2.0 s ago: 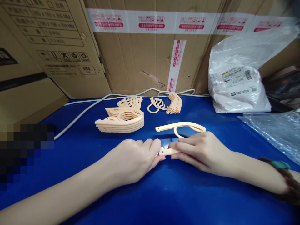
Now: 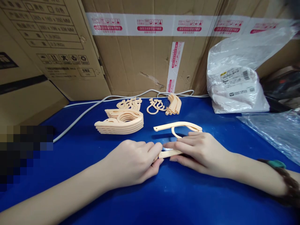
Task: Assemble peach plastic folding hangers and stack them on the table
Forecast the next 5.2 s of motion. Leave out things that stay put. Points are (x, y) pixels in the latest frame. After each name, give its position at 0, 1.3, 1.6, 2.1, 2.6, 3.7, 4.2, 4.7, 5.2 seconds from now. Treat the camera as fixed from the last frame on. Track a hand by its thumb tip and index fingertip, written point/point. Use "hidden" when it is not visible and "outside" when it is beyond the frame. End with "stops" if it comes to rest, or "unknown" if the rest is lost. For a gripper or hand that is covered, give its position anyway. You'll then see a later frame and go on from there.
peach folding hanger body with hook: (187, 130) (181, 141) (180, 142) (180, 139) (180, 139) stops
peach hanger end extension: (156, 158) (155, 159) (138, 146) (143, 136) (154, 132) (162, 138) (164, 141) (166, 144) (168, 146)
left hand: (160, 157)/(152, 161) (159, 157)/(154, 158) (156, 164)/(158, 164) (157, 159)/(160, 157) (158, 159)/(165, 159) (164, 156)/(165, 145) (169, 168)/(164, 148) (166, 166)/(166, 152) (163, 163)/(167, 153)
right hand: (174, 157)/(166, 150) (178, 132)/(174, 137) (176, 133)/(173, 137) (179, 130)/(174, 134) (179, 130)/(173, 132) (177, 132)/(173, 130) (179, 130)/(173, 129) (179, 131)/(173, 128) (179, 129)/(173, 126)

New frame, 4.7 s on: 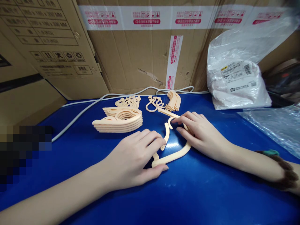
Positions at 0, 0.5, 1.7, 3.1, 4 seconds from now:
peach folding hanger body with hook: (180, 135) (181, 135) (175, 136) (156, 153) (150, 158)
peach hanger end extension: (165, 141) (167, 144) (158, 138) (162, 140) (162, 141)
left hand: (165, 164)/(165, 149) (162, 161)/(166, 151) (155, 143)/(153, 147) (154, 143)/(156, 144) (151, 143)/(157, 143)
right hand: (178, 128)/(173, 125) (179, 126)/(172, 123) (176, 131)/(171, 132) (172, 151)/(176, 148) (171, 128)/(170, 130)

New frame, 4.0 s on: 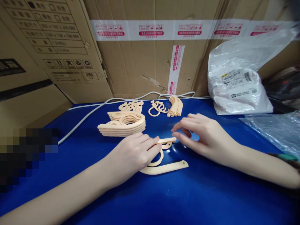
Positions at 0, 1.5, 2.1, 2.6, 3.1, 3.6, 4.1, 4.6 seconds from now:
peach folding hanger body with hook: (155, 162) (152, 162) (155, 158) (158, 158) (165, 162) (165, 160) (165, 152) (162, 153)
peach hanger end extension: (166, 146) (165, 146) (165, 138) (165, 134) (166, 133) hidden hidden hidden
peach hanger end extension: hidden (147, 94) (187, 125) (187, 130) (187, 132) (189, 138) (189, 141) (191, 143)
left hand: (156, 147)/(161, 147) (156, 147)/(160, 147) (154, 142)/(161, 142) (149, 145)/(160, 150) (168, 162)/(171, 154) (170, 168)/(166, 165) (168, 158)/(164, 157) (168, 157)/(164, 151)
right hand: (175, 134)/(174, 135) (141, 92)/(146, 97) (186, 128)/(190, 134) (188, 132)/(186, 140) (188, 136)/(190, 143) (190, 141)/(197, 149) (189, 141)/(197, 153) (184, 150)/(194, 156)

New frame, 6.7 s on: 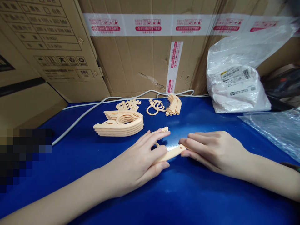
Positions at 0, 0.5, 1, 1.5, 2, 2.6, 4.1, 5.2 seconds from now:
peach folding hanger body with hook: (165, 156) (165, 156) (165, 156) (165, 154) (166, 154) (165, 155) (167, 158) (165, 162)
peach hanger end extension: (188, 149) (191, 150) (193, 150) (186, 145) (190, 145) (188, 148) (193, 154) (195, 159)
left hand: (167, 165)/(162, 166) (167, 165)/(163, 167) (167, 164)/(163, 167) (167, 161)/(167, 159) (167, 162)/(168, 158) (166, 163)/(163, 163) (167, 167)/(167, 165) (164, 159)/(168, 155)
right hand: (184, 153)/(183, 149) (184, 155)/(181, 151) (182, 153)/(186, 161) (182, 147)/(183, 161) (180, 148)/(186, 159) (185, 152)/(179, 148) (184, 156)/(195, 161) (183, 161)/(198, 165)

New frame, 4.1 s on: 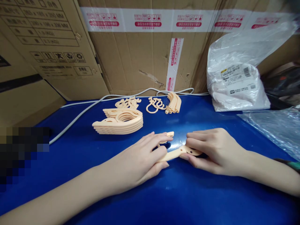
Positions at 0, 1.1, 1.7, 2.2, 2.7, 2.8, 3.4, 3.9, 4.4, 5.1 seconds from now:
peach folding hanger body with hook: (166, 156) (164, 160) (155, 158) (154, 158) (151, 160) (151, 163) (150, 162) (150, 161) (150, 162) (152, 165)
peach hanger end extension: (193, 151) (194, 156) (195, 157) (196, 159) (200, 165) (204, 169) (200, 169) (193, 165) (189, 148) (170, 172)
left hand: (167, 164)/(166, 163) (164, 156)/(168, 153) (158, 147)/(167, 144) (158, 146)/(167, 144) (159, 146)/(164, 143) (161, 147)/(163, 144) (162, 152)/(165, 141) (162, 151)/(165, 141) (162, 151)/(165, 140) (165, 151)/(164, 142)
right hand: (184, 153)/(195, 158) (183, 158)/(198, 162) (183, 161)/(198, 162) (184, 163)/(199, 163) (188, 168)/(205, 170) (191, 175)/(210, 175) (190, 202)/(202, 173) (186, 194)/(188, 170) (183, 166)/(190, 152) (185, 218)/(185, 195)

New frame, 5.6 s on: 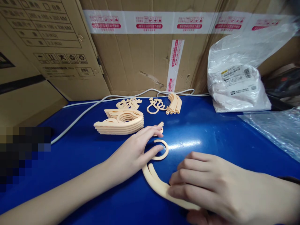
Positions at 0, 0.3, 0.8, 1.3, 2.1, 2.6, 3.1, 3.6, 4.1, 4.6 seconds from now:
peach folding hanger body with hook: (153, 161) (156, 159) (160, 160) (167, 164) (178, 159) (176, 157) (164, 120) (124, 111) (125, 114) (126, 115)
peach hanger end extension: (161, 131) (162, 132) (161, 141) (160, 149) (161, 156) (157, 160) (147, 129) (110, 116) stops
peach hanger end extension: (162, 184) (163, 174) (172, 162) (175, 145) (167, 144) (163, 145) (144, 115) (110, 109) (113, 110) (113, 111)
left hand: (164, 146)/(165, 139) (158, 141)/(167, 138) (154, 149)/(167, 140) (153, 153)/(169, 145) (167, 169)/(170, 138) (167, 175)/(169, 135) (157, 140)/(151, 102) (118, 117)/(117, 96) (120, 119)/(119, 101) (118, 121)/(118, 102)
right hand: (188, 209)/(174, 198) (189, 181)/(168, 178) (187, 159)/(169, 158) (185, 152)/(173, 150) (182, 167)/(175, 150) (183, 151)/(176, 141) (192, 128)/(185, 135) (183, 151)/(175, 144) stops

